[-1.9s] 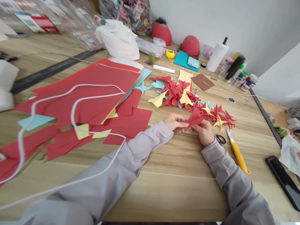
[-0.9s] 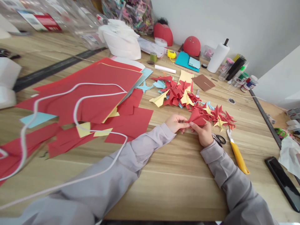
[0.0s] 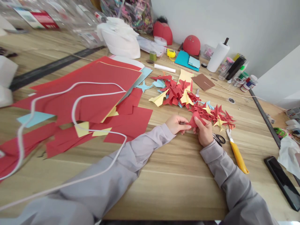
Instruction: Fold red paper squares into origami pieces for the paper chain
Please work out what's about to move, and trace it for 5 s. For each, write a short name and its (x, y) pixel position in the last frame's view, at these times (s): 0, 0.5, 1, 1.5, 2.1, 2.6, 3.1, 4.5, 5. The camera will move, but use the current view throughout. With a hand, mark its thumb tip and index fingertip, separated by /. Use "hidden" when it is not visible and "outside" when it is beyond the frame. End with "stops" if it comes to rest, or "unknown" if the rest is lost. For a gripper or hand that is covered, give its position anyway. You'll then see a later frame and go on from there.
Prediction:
folded red origami paper: (195, 119) (197, 119) (196, 119) (195, 119) (196, 119) (200, 119) (196, 119) (184, 114) (183, 117)
left hand: (194, 128)/(190, 129) (195, 128)/(189, 129) (195, 130)/(189, 129) (195, 128)/(190, 130) (197, 128)/(191, 128) (195, 128)/(190, 129) (195, 127)/(188, 128) (185, 115)/(187, 119) (191, 122)/(188, 121)
right hand: (195, 117)/(194, 127) (190, 122)/(192, 126) (193, 119)/(192, 128) (194, 118)/(193, 126) (202, 114)/(198, 123) (191, 121)/(193, 127) (200, 114)/(196, 123) (192, 121)/(193, 121) (192, 122)/(194, 122)

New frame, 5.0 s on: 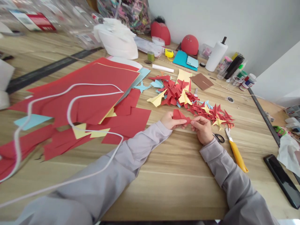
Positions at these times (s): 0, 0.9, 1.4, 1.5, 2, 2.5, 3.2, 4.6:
right hand: (191, 122)/(193, 122) (188, 123)/(190, 122) (189, 123)/(191, 121) (189, 123)/(192, 121) (191, 123)/(192, 120) (191, 122)/(192, 121) (193, 122)/(191, 120) (197, 119)/(193, 116)

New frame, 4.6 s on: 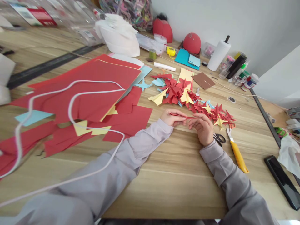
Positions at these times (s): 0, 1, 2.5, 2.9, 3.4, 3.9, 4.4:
left hand: (189, 120)/(187, 116) (189, 122)/(191, 114) (187, 121)/(187, 120) (188, 122)/(187, 122) (188, 121)/(189, 114) (190, 120)/(191, 123) (190, 122)/(191, 122)
right hand: (199, 119)/(194, 116) (192, 123)/(192, 123) (188, 125)/(186, 120) (188, 123)/(186, 122) (191, 121)/(191, 118) stops

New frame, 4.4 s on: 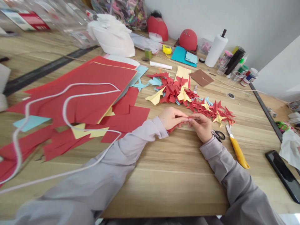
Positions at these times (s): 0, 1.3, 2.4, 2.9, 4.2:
folded red origami paper: (180, 120) (182, 119) (186, 118) stops
left hand: (188, 120)/(189, 120) (187, 119)/(188, 122) (182, 119)/(182, 121) (180, 119)/(181, 119) (180, 121)/(182, 121)
right hand: (188, 120)/(189, 117) (189, 119)/(188, 119) (188, 120)/(184, 119) (187, 121)/(184, 119) (188, 122)/(184, 122)

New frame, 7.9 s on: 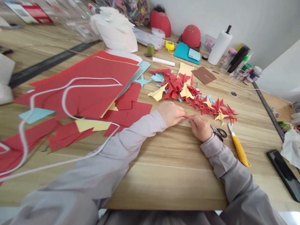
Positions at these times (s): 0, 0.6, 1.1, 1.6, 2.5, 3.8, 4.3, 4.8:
folded red origami paper: (186, 117) (186, 116) (186, 117) (182, 115) stops
right hand: (189, 119)/(185, 119) (187, 120)/(186, 116) (188, 119)/(184, 118) (188, 120)/(186, 119) (188, 119)/(186, 120) (187, 120)/(184, 121) (187, 120)/(185, 124) (189, 120)/(188, 125)

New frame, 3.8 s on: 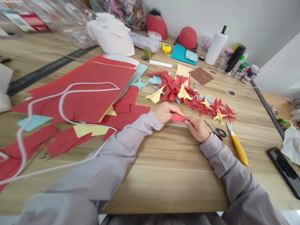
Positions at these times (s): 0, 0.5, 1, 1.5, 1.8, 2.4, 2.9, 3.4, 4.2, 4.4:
left hand: (182, 117)/(185, 118) (182, 118)/(185, 116) (181, 115)/(185, 115) (184, 120)/(185, 119) (181, 116)/(183, 115) (186, 120)/(186, 114) (189, 119)/(184, 116) (189, 119)/(185, 115) (186, 113)/(186, 111) (185, 111)/(187, 110)

